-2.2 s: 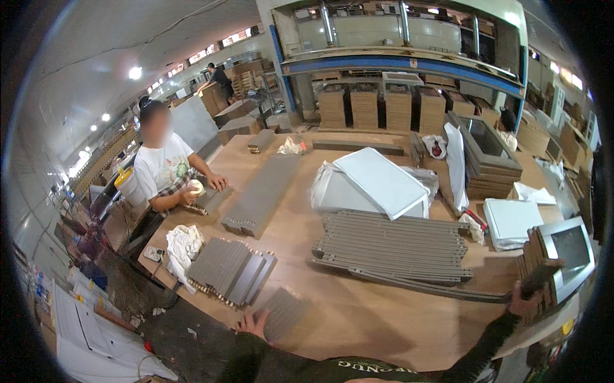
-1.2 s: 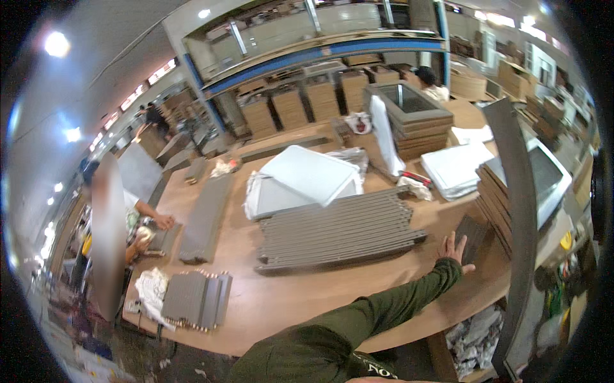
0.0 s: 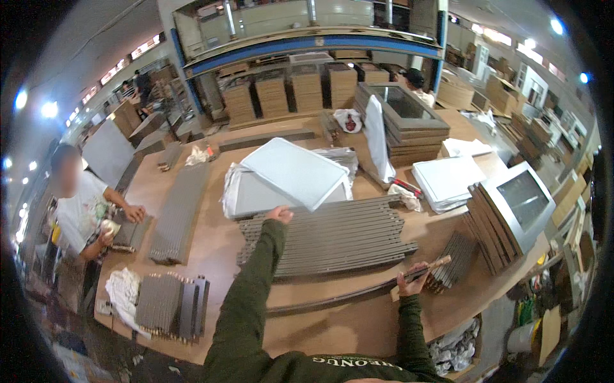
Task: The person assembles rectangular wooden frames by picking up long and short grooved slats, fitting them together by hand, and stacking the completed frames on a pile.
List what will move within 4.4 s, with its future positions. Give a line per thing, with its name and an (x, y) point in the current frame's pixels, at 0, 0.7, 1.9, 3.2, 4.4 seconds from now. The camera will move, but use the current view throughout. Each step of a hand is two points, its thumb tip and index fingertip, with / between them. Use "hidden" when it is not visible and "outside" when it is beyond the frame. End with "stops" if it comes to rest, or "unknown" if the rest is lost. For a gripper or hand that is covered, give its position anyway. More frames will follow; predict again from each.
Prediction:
long grey grooved slat: (336, 301) (345, 299) (345, 300) (342, 308) (349, 307)
short grey slat with tenons: (422, 270) (434, 279) (430, 275) (433, 263) (437, 263)
clear glass pane: (294, 171) (304, 167) (314, 202) (375, 276) (365, 278)
white paper sheet: (294, 172) (304, 168) (311, 184) (304, 170) (304, 170)
left hand: (304, 213)/(296, 203) (316, 204)/(293, 191) (294, 245)/(298, 245) (267, 287)/(262, 282) (281, 296)/(278, 275)
right hand: (406, 279)/(421, 275) (413, 276)/(424, 275) (416, 281)/(428, 267) (422, 263)/(441, 243) (428, 251)/(445, 244)

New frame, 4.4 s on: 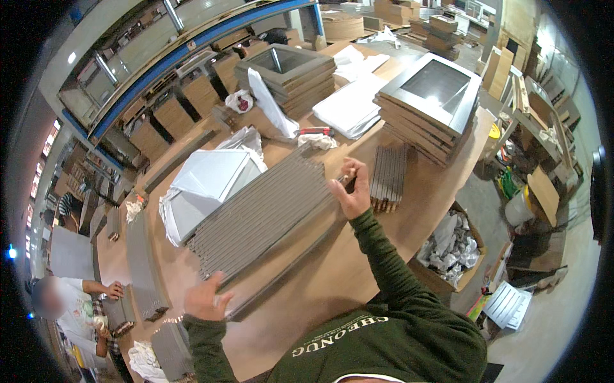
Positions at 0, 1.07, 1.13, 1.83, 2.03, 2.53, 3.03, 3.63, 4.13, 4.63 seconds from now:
long grey grooved slat: (290, 271) (271, 279) (272, 279) (284, 274) (286, 276) (288, 271) (286, 273) (297, 265) (284, 272) (281, 270)
short grey slat with tenons: (349, 187) (342, 186) (344, 183) (354, 179) (357, 177) (353, 173) (358, 177) (367, 179) (360, 178) (362, 179)
clear glass pane: (276, 239) (262, 267) stops
short grey slat with tenons: hidden (194, 342) (194, 342) (195, 331) (180, 337) (239, 326) (208, 286) (263, 277) (193, 308) (190, 301)
left hand: (229, 293)/(215, 277) (226, 349)/(213, 348) (225, 347)/(213, 347) (208, 340)/(194, 342) (201, 338)/(191, 338) (237, 334)/(240, 321) (217, 297)/(203, 299) (254, 284)/(251, 271) (202, 311)/(193, 302) (195, 308)/(184, 292)
right hand: (332, 181)/(346, 166) (336, 170)/(342, 157) (337, 169)/(344, 155) (353, 155)/(361, 146) (353, 155)/(360, 145) (350, 156)/(358, 145) (356, 156)/(363, 147) (363, 158)/(370, 150) stops

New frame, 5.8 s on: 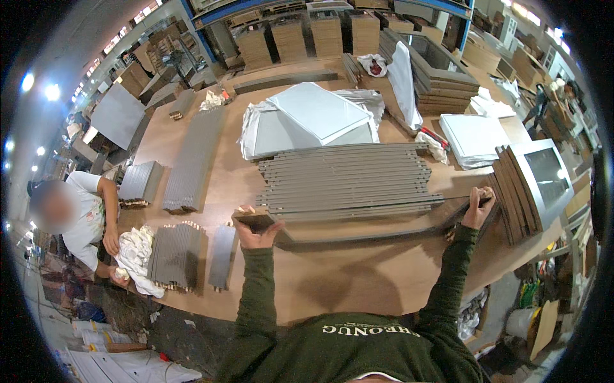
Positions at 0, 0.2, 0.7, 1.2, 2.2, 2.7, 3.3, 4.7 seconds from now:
long grey grooved slat: (363, 240) (364, 242) (370, 241) (354, 278) (362, 250) stops
short grey slat with tenons: (465, 211) (467, 212) (470, 216) (464, 249) (462, 207) (464, 207) stops
clear glass pane: (363, 227) (363, 227) (363, 227) (358, 261) (355, 220) stops
short grey slat with tenons: (259, 225) (260, 225) (266, 232) (264, 277) (274, 265) (279, 264) (283, 267) (259, 235)
long grey grooved slat: (350, 215) (350, 215) (350, 215) (356, 223) (441, 179) (443, 206) (445, 211) (347, 208)
left hand: (275, 222)/(249, 205) (259, 219)/(251, 211) (239, 228)/(250, 223) (298, 230)/(290, 226) (275, 225)/(261, 183) (297, 227)/(298, 189) (294, 247)/(292, 204) (256, 224)/(253, 212)
right hand: (477, 191)/(486, 190) (478, 192)/(487, 190) (480, 199)/(488, 198) (482, 244)/(493, 235) (448, 194)/(469, 181) (449, 193)/(467, 182) (538, 160)/(549, 150) (316, 229)/(315, 200)

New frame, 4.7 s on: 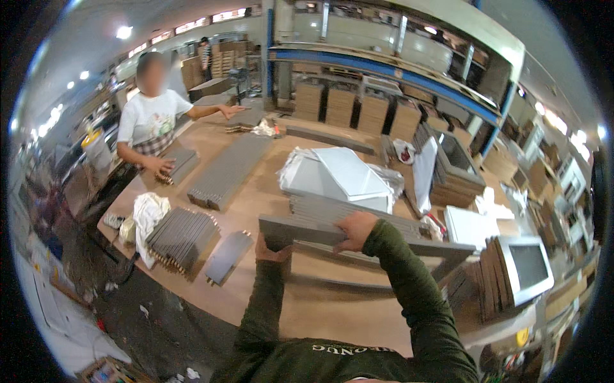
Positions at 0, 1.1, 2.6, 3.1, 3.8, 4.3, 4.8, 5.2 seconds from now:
long grey grooved slat: (355, 288) (355, 288) (353, 296) (391, 233) (357, 295) (366, 285) (363, 291) (364, 290)
short grey slat with tenons: (447, 270) (447, 270) (464, 284) (465, 158) (444, 283) (468, 272) (452, 283) (451, 278)
clear glass pane: (355, 268) (355, 268) (353, 271) (327, 185) (358, 269) (374, 260) (372, 265) (366, 269)
short grey slat with tenons: (277, 249) (289, 246) (268, 256) (239, 170) (270, 242) (279, 228) (273, 244) (280, 236)
long grey grooved slat: (369, 240) (369, 236) (395, 261) (413, 55) (407, 255) (447, 245) (427, 251) (403, 254)
left hand: (281, 238)/(279, 229) (306, 244)/(286, 235) (316, 296)/(327, 296) (272, 181)/(254, 144) (365, 263)/(377, 236) (371, 253)/(377, 222) (368, 259)/(373, 233) (369, 253)/(378, 234)
right hand: (340, 250)/(344, 230) (342, 248)/(340, 204) (389, 263)/(385, 239) (377, 260)/(406, 244) (422, 287)/(443, 285) (433, 277)/(459, 265) (422, 275)/(441, 269) (424, 276)/(451, 267)

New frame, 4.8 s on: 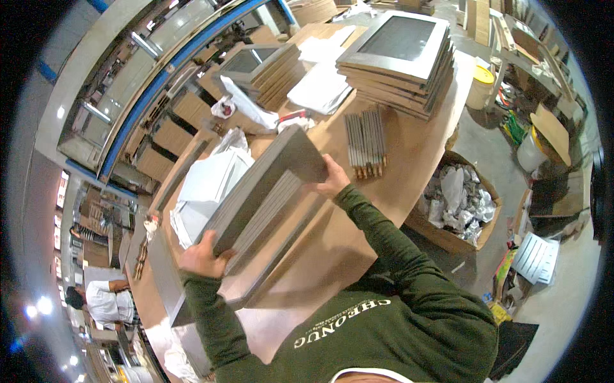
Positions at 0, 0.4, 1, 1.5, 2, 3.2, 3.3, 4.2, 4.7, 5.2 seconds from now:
long grey grooved slat: (286, 249) (280, 248) (272, 248) (267, 254) (247, 222) (382, 32) (378, 28) (367, 30) stops
short grey slat with tenons: (311, 168) (308, 165) (288, 179) (332, 202) (335, 142) (433, 12) (431, 9) (420, 13) stops
clear glass pane: (269, 225) (260, 234) (254, 240) (290, 275) (290, 242) (411, 36) (409, 33) (399, 35) stops
short grey slat with tenons: (192, 314) (190, 301) (201, 301) (242, 333) (245, 329) (393, 68) (388, 66) (380, 61) stops
long grey grooved slat: (240, 196) (236, 217) (231, 232) (318, 294) (348, 264) (443, 47) (441, 44) (435, 43) stops
left hand: (233, 248)/(210, 232) (235, 239)/(221, 222) (167, 317)/(172, 302) (240, 327)/(249, 313) (254, 318)/(247, 306) (379, 70)/(366, 76) (381, 65)/(368, 73) (394, 208)/(398, 205) (345, 325)/(343, 328) (255, 298)/(247, 295)
right hand: (301, 183)/(313, 154) (304, 180)/(317, 142) (345, 161)/(345, 138) (398, 187)/(387, 163) (415, 169)/(376, 154) (431, 50)/(444, 52) (431, 50)/(444, 51) (453, 164)/(441, 170) (340, 201)/(333, 194) (329, 216)/(326, 193)

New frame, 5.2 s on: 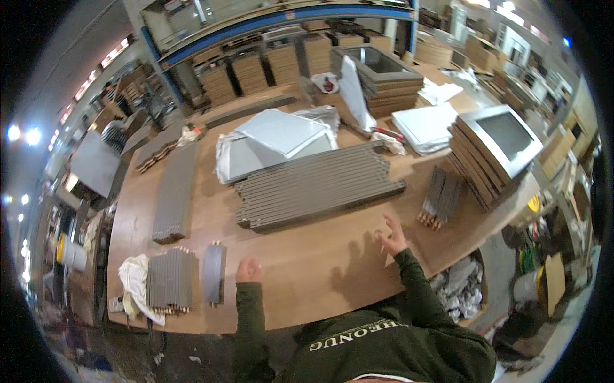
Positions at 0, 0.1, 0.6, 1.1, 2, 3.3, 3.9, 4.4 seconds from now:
long grey grooved slat: (331, 211) (331, 211) (331, 212) (321, 235) (309, 231) (285, 242) (286, 245) (290, 246)
short grey slat with tenons: hidden hidden hidden hidden (409, 238) (359, 194) (354, 195) (363, 202)
left hand: (259, 267)/(250, 259) (260, 247)/(246, 238) (253, 238)/(238, 228) (241, 247)/(228, 235) (338, 256)/(327, 225) (358, 206)/(353, 193) (353, 209)/(348, 198) (361, 216)/(355, 203)
right hand: (377, 236)/(385, 216) (389, 226)/(401, 209) (385, 200)/(405, 189) (415, 215)/(428, 197) (416, 200)/(418, 204) (368, 229)/(373, 222) stops

